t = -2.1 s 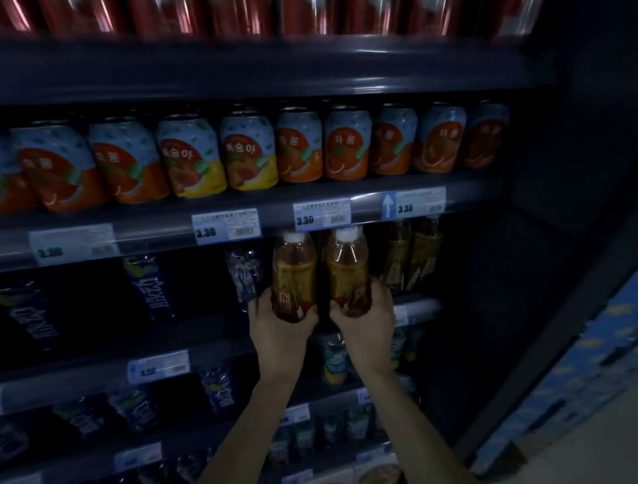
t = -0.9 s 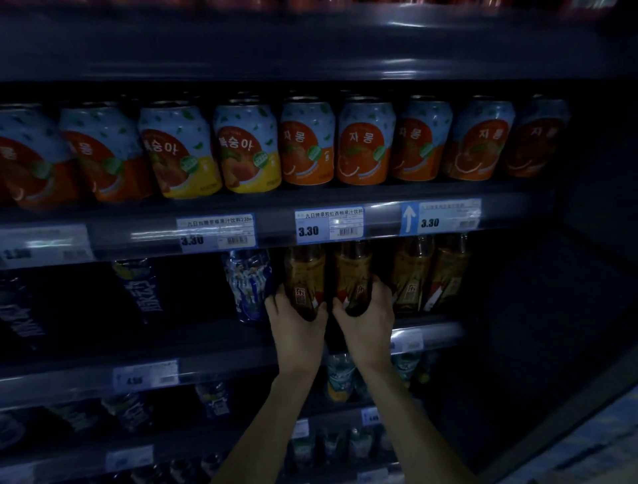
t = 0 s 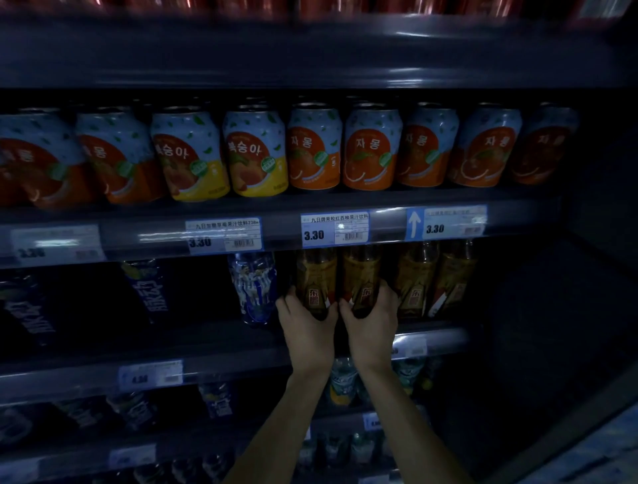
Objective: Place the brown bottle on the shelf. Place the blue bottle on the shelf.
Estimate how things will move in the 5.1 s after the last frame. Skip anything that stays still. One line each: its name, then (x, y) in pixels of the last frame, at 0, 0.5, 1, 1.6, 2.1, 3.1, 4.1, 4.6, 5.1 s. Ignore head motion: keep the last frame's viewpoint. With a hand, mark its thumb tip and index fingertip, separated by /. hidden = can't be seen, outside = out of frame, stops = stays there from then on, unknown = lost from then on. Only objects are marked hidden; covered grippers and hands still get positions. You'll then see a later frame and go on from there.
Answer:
blue bottle with yellow fruit label: (27, 307) (27, 307) (27, 307) (27, 307) (30, 305) (41, 304) (79, 301) (67, 306) (55, 309)
blue bottle with yellow fruit label: (149, 290) (149, 290) (149, 290) (149, 290) (150, 287) (149, 289) (124, 298) (115, 301) (113, 304)
left hand: (336, 301)/(296, 283) (329, 306)/(293, 285) (278, 321)/(258, 306) (108, 344)/(83, 329) (39, 321)/outside (47, 318)/(23, 306) (80, 321)/(59, 300) (69, 329)/(48, 307) (67, 343)/(38, 327)
right hand: (342, 297)/(377, 277) (337, 304)/(376, 282) (304, 316)/(340, 295) (170, 337)/(199, 312) (139, 305)/(183, 279) (130, 305)/(170, 277) (110, 323)/(153, 291) (103, 330)/(145, 297) (144, 325)/(181, 294)

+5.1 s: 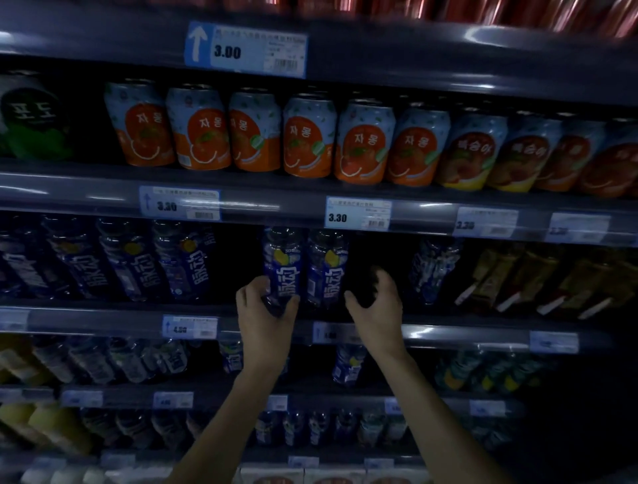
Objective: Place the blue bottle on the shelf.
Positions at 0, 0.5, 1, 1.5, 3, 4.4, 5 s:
blue bottle with lime and figures label: (435, 271) (434, 269) (432, 265) (428, 270) (417, 325) (317, 356) (311, 354)
left hand: (295, 296)/(271, 279) (388, 321)/(370, 295) (387, 326)/(371, 311) (374, 326)/(359, 310) (325, 374)/(310, 349) (242, 386)/(233, 370) (236, 382)/(225, 370)
right hand: (345, 290)/(369, 268) (420, 290)/(450, 274) (417, 281)/(448, 265) (405, 290)/(442, 275) (382, 352)/(426, 325) (300, 375)/(324, 358) (300, 371)/(326, 354)

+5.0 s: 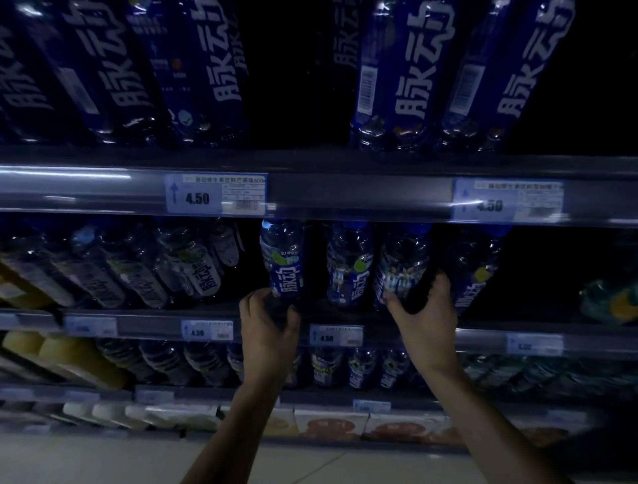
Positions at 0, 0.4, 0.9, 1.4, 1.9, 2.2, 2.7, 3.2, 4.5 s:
blue bottle with lime and figures label: (403, 267) (403, 266) (403, 266) (403, 266) (403, 266) (403, 266) (398, 264) (393, 265) (387, 266)
blue bottle with lime label: (350, 264) (350, 264) (344, 264) (338, 265) stops
left hand: (291, 306)/(273, 291) (294, 283)/(260, 263) (295, 289)/(265, 269) (299, 298)/(288, 277) (303, 305)/(283, 282) (343, 337)/(330, 312) (360, 354)/(340, 320) (349, 349)/(327, 318) (351, 348)/(329, 312)
right hand: (386, 292)/(423, 269) (348, 303)/(374, 276) (335, 290)/(367, 273) (329, 295)/(354, 287) (355, 296)/(373, 285) (387, 293)/(429, 279) (385, 291)/(408, 277) (378, 295)/(395, 276) (379, 299)/(403, 271)

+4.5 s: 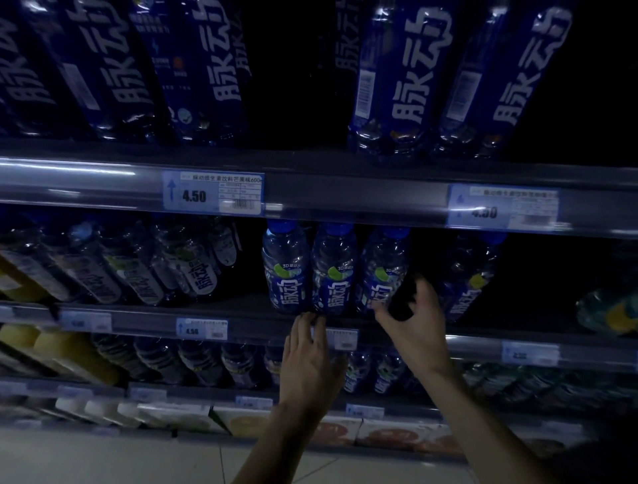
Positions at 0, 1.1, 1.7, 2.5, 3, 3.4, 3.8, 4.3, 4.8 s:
blue bottle with yellow fruit label: (469, 277) (470, 280) (511, 320) outside outside outside outside outside outside
left hand: (345, 351)/(324, 314) (436, 355)/(418, 308) (437, 356)/(409, 300) (521, 238)/(484, 151) (542, 164)/(497, 98) (536, 172)/(487, 119) (505, 202)/(471, 155) (498, 210)/(474, 162) (494, 213)/(470, 161)
right hand: (374, 303)/(399, 276) (438, 297)/(467, 278) (468, 357)/(509, 318) outside outside (637, 85)/outside (580, 95)/outside (573, 68)/(629, 32) (564, 96)/(598, 78)

